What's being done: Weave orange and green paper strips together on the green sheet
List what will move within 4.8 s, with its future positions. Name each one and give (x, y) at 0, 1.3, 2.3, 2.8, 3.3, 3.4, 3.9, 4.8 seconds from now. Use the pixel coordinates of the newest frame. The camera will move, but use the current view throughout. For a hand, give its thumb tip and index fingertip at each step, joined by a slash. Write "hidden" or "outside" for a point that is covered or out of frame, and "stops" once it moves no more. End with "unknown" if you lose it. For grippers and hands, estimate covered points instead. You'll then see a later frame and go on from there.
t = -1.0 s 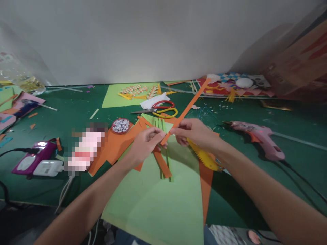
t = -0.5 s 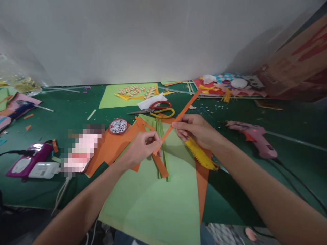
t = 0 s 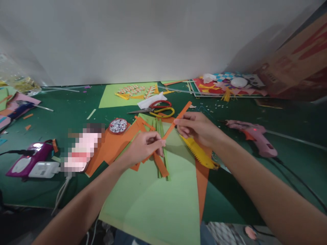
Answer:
narrow folded orange paper strip: (168, 133) (158, 148) (164, 144) (164, 144) (164, 144) (167, 134) (175, 155) (175, 155)
wide orange paper strip: (158, 160) (158, 160) (158, 160) (158, 160) (158, 160) (158, 160) (154, 136) (156, 140)
left hand: (167, 142)/(160, 150) (166, 136)/(165, 146) (152, 124)/(151, 134) (146, 122)/(146, 125) (145, 122)/(145, 125) (145, 122)/(145, 125) (145, 122)/(145, 126) (161, 129)/(158, 139)
right hand: (171, 122)/(185, 127) (163, 132)/(172, 137) unknown

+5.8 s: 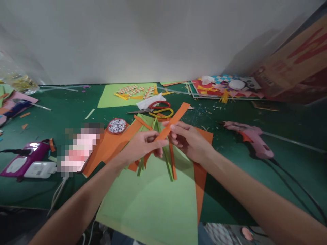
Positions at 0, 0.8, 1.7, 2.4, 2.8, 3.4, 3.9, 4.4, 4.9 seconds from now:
wide orange paper strip: (163, 135) (165, 136) (150, 154) (145, 161) (141, 163) (139, 166) stops
left hand: (171, 141)/(164, 148) (170, 141)/(168, 151) (171, 144)/(166, 151) (168, 144)/(167, 151) (166, 140)/(166, 150) (167, 138)/(164, 151) (165, 141)/(165, 153) (167, 141)/(165, 156) (167, 141)/(166, 156)
right hand: (168, 125)/(164, 127) (171, 123)/(179, 132) (161, 134)/(170, 142) (162, 134)/(171, 143) (163, 131)/(162, 134) (162, 132)/(159, 135) (162, 132)/(165, 140) (162, 134)/(172, 145) (165, 131)/(170, 140)

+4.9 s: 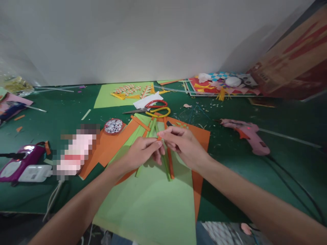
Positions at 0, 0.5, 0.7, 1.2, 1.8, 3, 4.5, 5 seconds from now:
wide orange paper strip: (134, 169) (134, 169) (132, 170) (134, 169) (134, 169) (159, 139) (162, 134) (163, 133)
right hand: (159, 132)/(165, 140) (156, 135)/(162, 142) (159, 131)/(169, 140) (157, 133)/(166, 142) (160, 130)/(169, 139) (163, 125)/(177, 136) (158, 136)/(167, 140) (158, 134)/(166, 139)

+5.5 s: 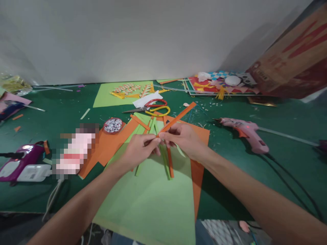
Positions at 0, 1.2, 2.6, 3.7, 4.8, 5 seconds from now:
wide orange paper strip: (164, 130) (165, 126) (174, 119) (175, 111) (170, 111) (174, 108)

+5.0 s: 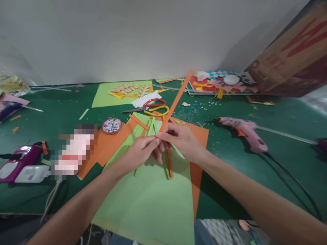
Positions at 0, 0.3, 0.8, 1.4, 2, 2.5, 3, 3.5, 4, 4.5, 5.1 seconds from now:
wide orange paper strip: (172, 108) (172, 107) (181, 101) (186, 98) (184, 99) (183, 102) (180, 101) (190, 97) (178, 101) (181, 107) (181, 111)
left hand: (161, 139)/(161, 153) (161, 138)/(160, 153) (161, 139)/(160, 154) (161, 140)/(162, 153) (161, 140)/(162, 154) (162, 144)/(158, 152) (161, 142)/(159, 152) (159, 138)/(160, 152) (157, 137)/(155, 149) (159, 141)/(156, 152) (159, 144)/(156, 155)
right hand: (155, 132)/(166, 139) (157, 130)/(166, 138) (158, 131)/(168, 138) (155, 135)/(164, 142) (155, 133)/(166, 139) (155, 135)/(164, 141) (153, 136)/(164, 140) (154, 132)/(166, 139) (157, 139)/(162, 142) (162, 142)/(163, 146) (173, 132)/(174, 135)

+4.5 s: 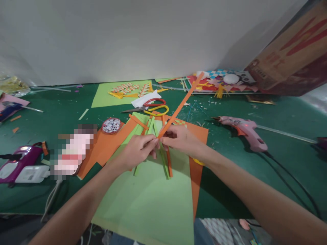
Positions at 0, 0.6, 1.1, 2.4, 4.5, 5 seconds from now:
wide orange paper strip: (180, 106) (180, 110) (168, 121) (173, 125) (155, 136) (156, 136)
right hand: (161, 141)/(162, 145) (173, 132)/(173, 135) (160, 140)/(161, 143) (156, 141)/(163, 147) unknown

